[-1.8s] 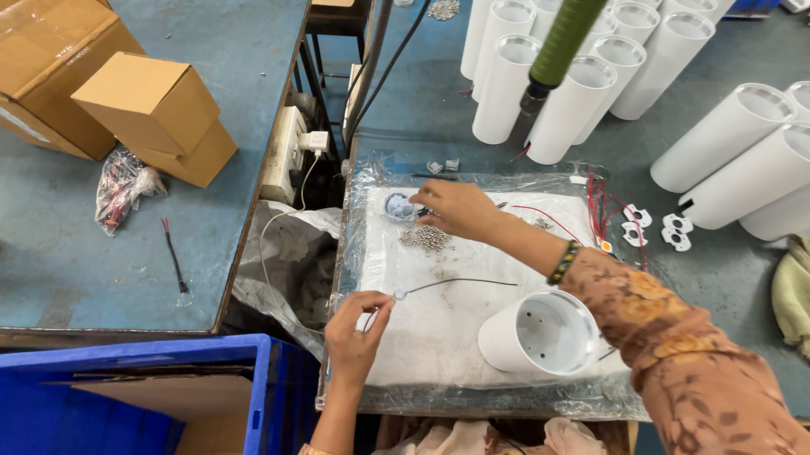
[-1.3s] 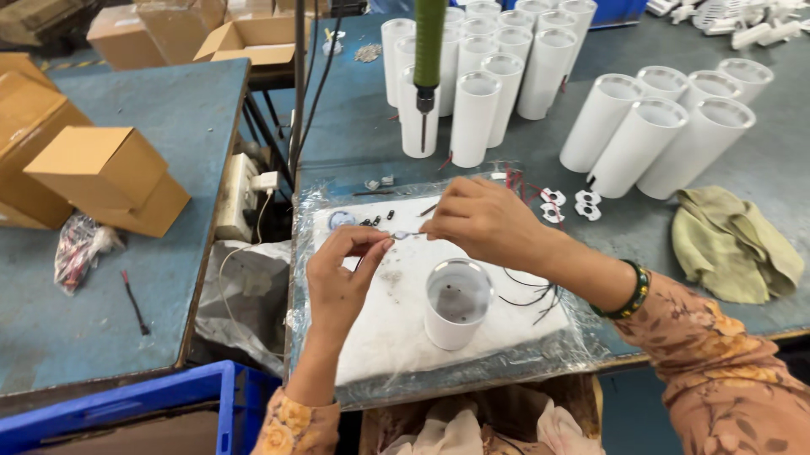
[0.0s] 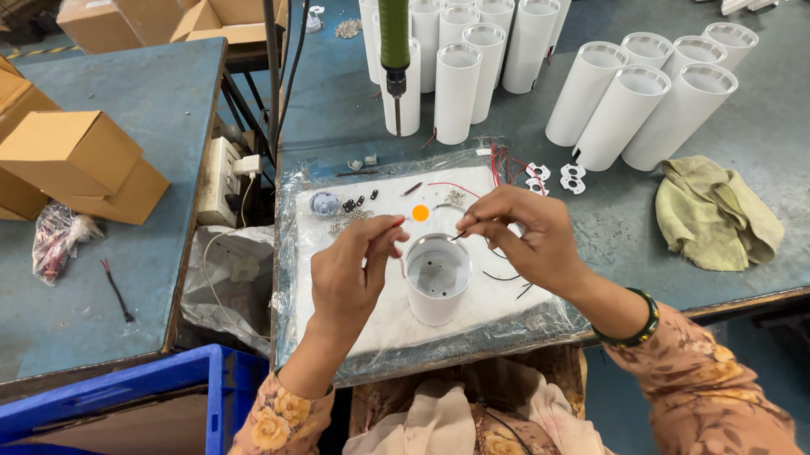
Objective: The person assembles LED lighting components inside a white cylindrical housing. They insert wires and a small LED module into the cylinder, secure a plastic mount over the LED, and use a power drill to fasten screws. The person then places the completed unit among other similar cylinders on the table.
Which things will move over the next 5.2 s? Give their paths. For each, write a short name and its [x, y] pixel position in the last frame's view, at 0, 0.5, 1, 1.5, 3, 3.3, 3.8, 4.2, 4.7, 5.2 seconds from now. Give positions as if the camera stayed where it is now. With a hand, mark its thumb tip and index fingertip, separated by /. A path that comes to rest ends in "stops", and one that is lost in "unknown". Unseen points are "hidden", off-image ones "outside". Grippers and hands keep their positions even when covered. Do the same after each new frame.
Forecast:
LED module with red and black wires: [420, 212] [451, 192] [449, 208] [466, 198] [483, 198] [483, 197] [472, 220] [483, 225] stops
left hand: [395, 231]/[394, 217] [418, 215]/[424, 205] [423, 238]/[416, 220] [389, 242]/[389, 234] [437, 248]/[429, 241] [436, 246]/[427, 240] [432, 259]/[432, 255] [425, 256]/[424, 258] stops
right hand: [476, 225]/[475, 219] [491, 228]/[493, 222] [492, 230]/[495, 226] [516, 226]/[517, 221] [511, 237]/[516, 232] [510, 237]/[516, 232] [494, 259]/[502, 251] [501, 259]/[512, 252] [504, 253]/[515, 251] [500, 258]/[510, 254]

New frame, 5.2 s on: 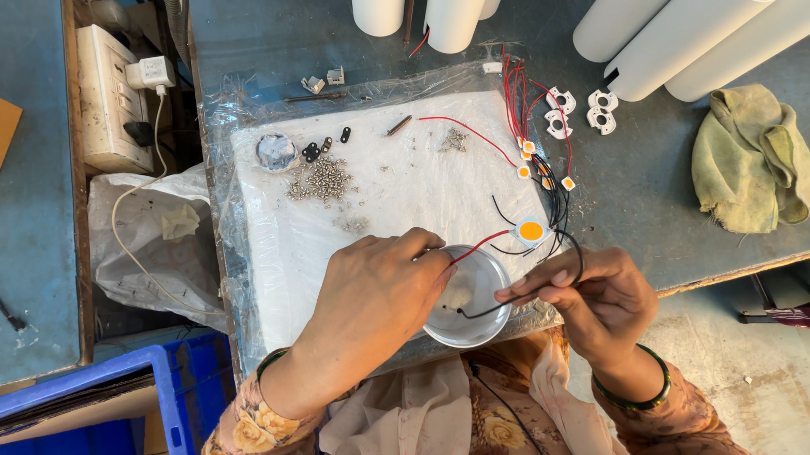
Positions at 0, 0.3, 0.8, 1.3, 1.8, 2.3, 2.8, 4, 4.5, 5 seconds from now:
white cylindrical housing: [466, 298] [466, 298] [466, 298] [466, 298] [466, 298] [466, 298] [469, 295] [513, 328] [512, 339] [512, 339]
LED module with red and black wires: [530, 231] [510, 253] [491, 254] [463, 276] [458, 270] [451, 262] [474, 306] [521, 308] [524, 305] [513, 305]
left hand: [442, 278]/[433, 275] [441, 280]/[424, 282] [448, 305]/[442, 277] [459, 301]/[471, 267] [449, 296]/[464, 266] [447, 282]/[463, 261] [471, 330]/[487, 298] [497, 336]/[513, 292] [489, 338]/[529, 312] [466, 310]/[490, 295]
right hand: [553, 288]/[564, 276] [502, 310]/[515, 293] [502, 311]/[505, 293] [516, 332]/[506, 299] [493, 295]/[486, 260] [472, 297]/[481, 229] [480, 339]/[455, 241] [544, 336]/[514, 252] [530, 295]/[538, 280] [560, 333]/[566, 284]

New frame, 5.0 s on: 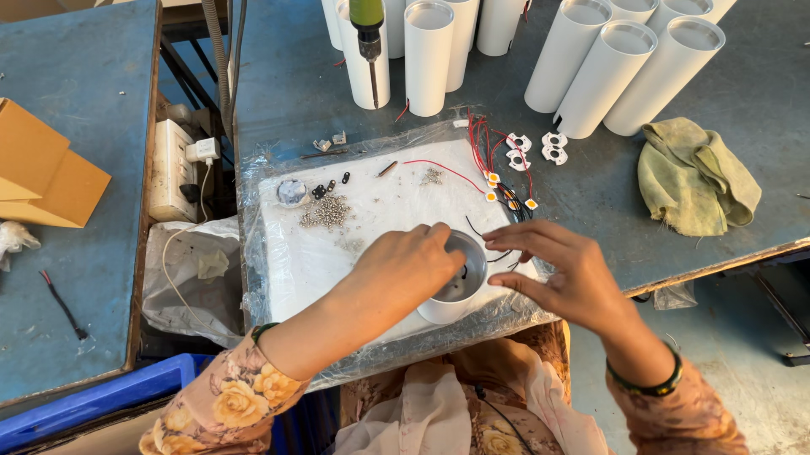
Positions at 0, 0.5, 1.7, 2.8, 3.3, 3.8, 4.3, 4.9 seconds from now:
white cylindrical housing: [454, 282] [455, 279] [481, 344] [474, 337] [465, 349] [468, 353] [464, 354] [463, 344]
LED module with red and black wires: [461, 269] hidden hidden [469, 327] [451, 340] [453, 340] [454, 346] [453, 333]
left hand: [425, 275]/[442, 263] [443, 286]/[460, 263] [423, 373]/[443, 340] [448, 384]/[468, 337] [425, 418]/[436, 369] [431, 372]/[431, 372] [428, 362]/[444, 346] [447, 413]/[429, 382]
right hand: [494, 283]/[493, 244] [425, 324]/[465, 244] [449, 381]/[449, 295] [457, 376]/[445, 297] [456, 380]/[448, 303] [455, 380]/[441, 308] [451, 374]/[445, 305] [450, 380]/[448, 295]

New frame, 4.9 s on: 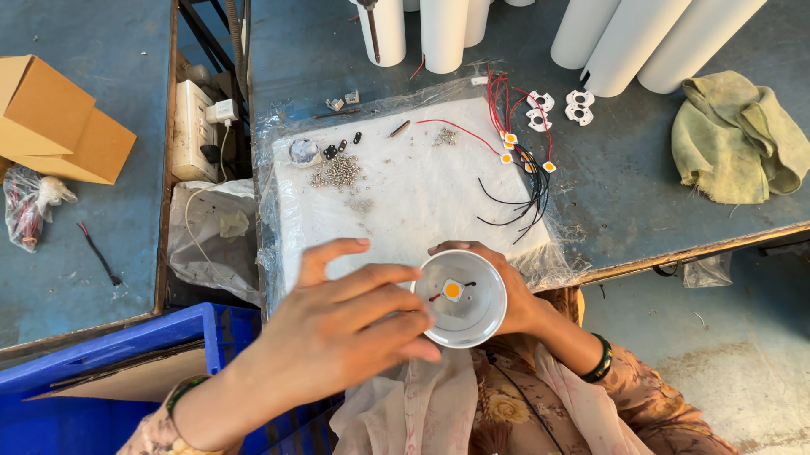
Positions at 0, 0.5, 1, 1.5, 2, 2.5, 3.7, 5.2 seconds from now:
white cylindrical housing: [458, 298] [459, 300] [459, 298] [451, 299] [460, 271] [438, 223] stops
LED module with red and black wires: [453, 291] [452, 293] [452, 291] [444, 292] [441, 259] [439, 226] stops
white plastic LED mount: [580, 114] [580, 114] [580, 114] [580, 114] [580, 114] [580, 114] [510, 140] [329, 234]
left hand: [433, 360]/[416, 329] [426, 319]/[435, 312] [424, 318]/[434, 304] [409, 314]/[422, 311] [439, 328]/[462, 278] [400, 262]/[375, 185] [437, 218]/[426, 168] [336, 242]/[313, 230]
right hand: [449, 336]/[449, 252] [448, 337]/[442, 259] [446, 332]/[438, 256] [443, 335]/[434, 258] [443, 312]/[449, 239] [477, 244]/[489, 188] [531, 135]/[520, 141] [466, 340]/[474, 332]

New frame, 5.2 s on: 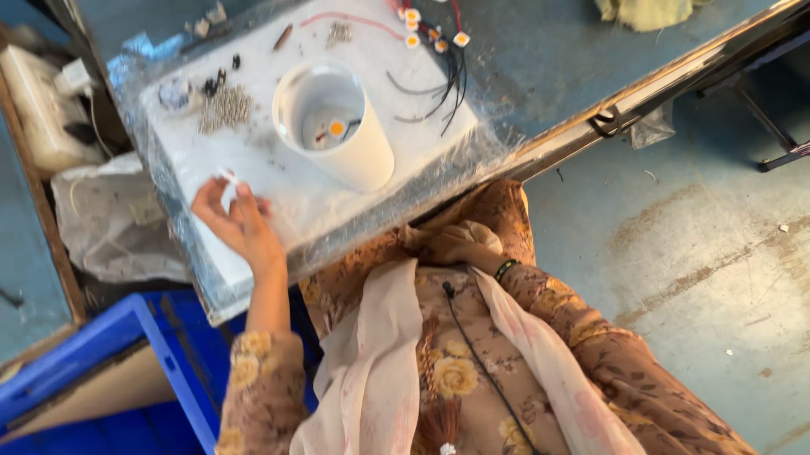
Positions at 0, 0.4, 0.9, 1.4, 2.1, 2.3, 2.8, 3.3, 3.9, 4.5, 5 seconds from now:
white plastic LED mount: [232, 181] [250, 177] [250, 172] [265, 175] [263, 176] [260, 176] [261, 176] [254, 178] [265, 179] [281, 171] [286, 175]
left hand: [241, 186]/[211, 181] [264, 189]/[233, 182] [275, 195]/[235, 181] [280, 193]/[243, 176] [279, 186]/[239, 174] [277, 188]/[236, 177] [278, 186]/[237, 175] [269, 187]/[229, 177] [278, 188]/[246, 178] [293, 183]/[265, 171] [299, 190]/[269, 175]
right hand: [430, 255]/[437, 245] [421, 215]/[426, 201] [427, 213]/[431, 197] [425, 202]/[429, 183] [442, 208]/[444, 185] [445, 210]/[446, 187] [439, 208]/[441, 184] [448, 218]/[456, 193] [444, 234]/[449, 223] [446, 255]/[451, 245] [439, 247]/[445, 235]

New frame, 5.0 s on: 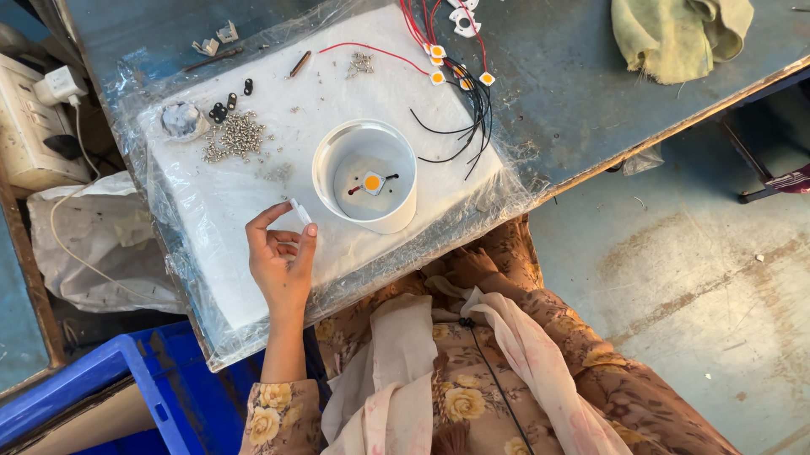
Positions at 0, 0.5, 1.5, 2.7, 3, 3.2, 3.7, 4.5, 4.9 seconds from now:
white cylindrical housing: [364, 176] [364, 176] [383, 184] [386, 181] [376, 182] [374, 179] [372, 186] [384, 215] [388, 216]
white plastic LED mount: [301, 212] [211, 193] [373, 186] [373, 186] [373, 186] [373, 186] [373, 186] [393, 222] [396, 226]
left hand: [315, 229]/[284, 213] [203, 213]/[196, 181] [355, 237]/[348, 188] [331, 227]/[342, 199] [307, 242]/[282, 235] [295, 255]/[289, 253] [332, 291]/[295, 241] [357, 259]/[377, 235] [358, 257]/[365, 237]
right hand: [444, 277]/[449, 263] [452, 288]/[445, 280] [396, 240]/[400, 170] [397, 240]/[399, 169] [395, 238]/[402, 164] [397, 240]/[400, 158] [377, 244]/[373, 149] [405, 273]/[354, 191] [408, 272]/[355, 192]

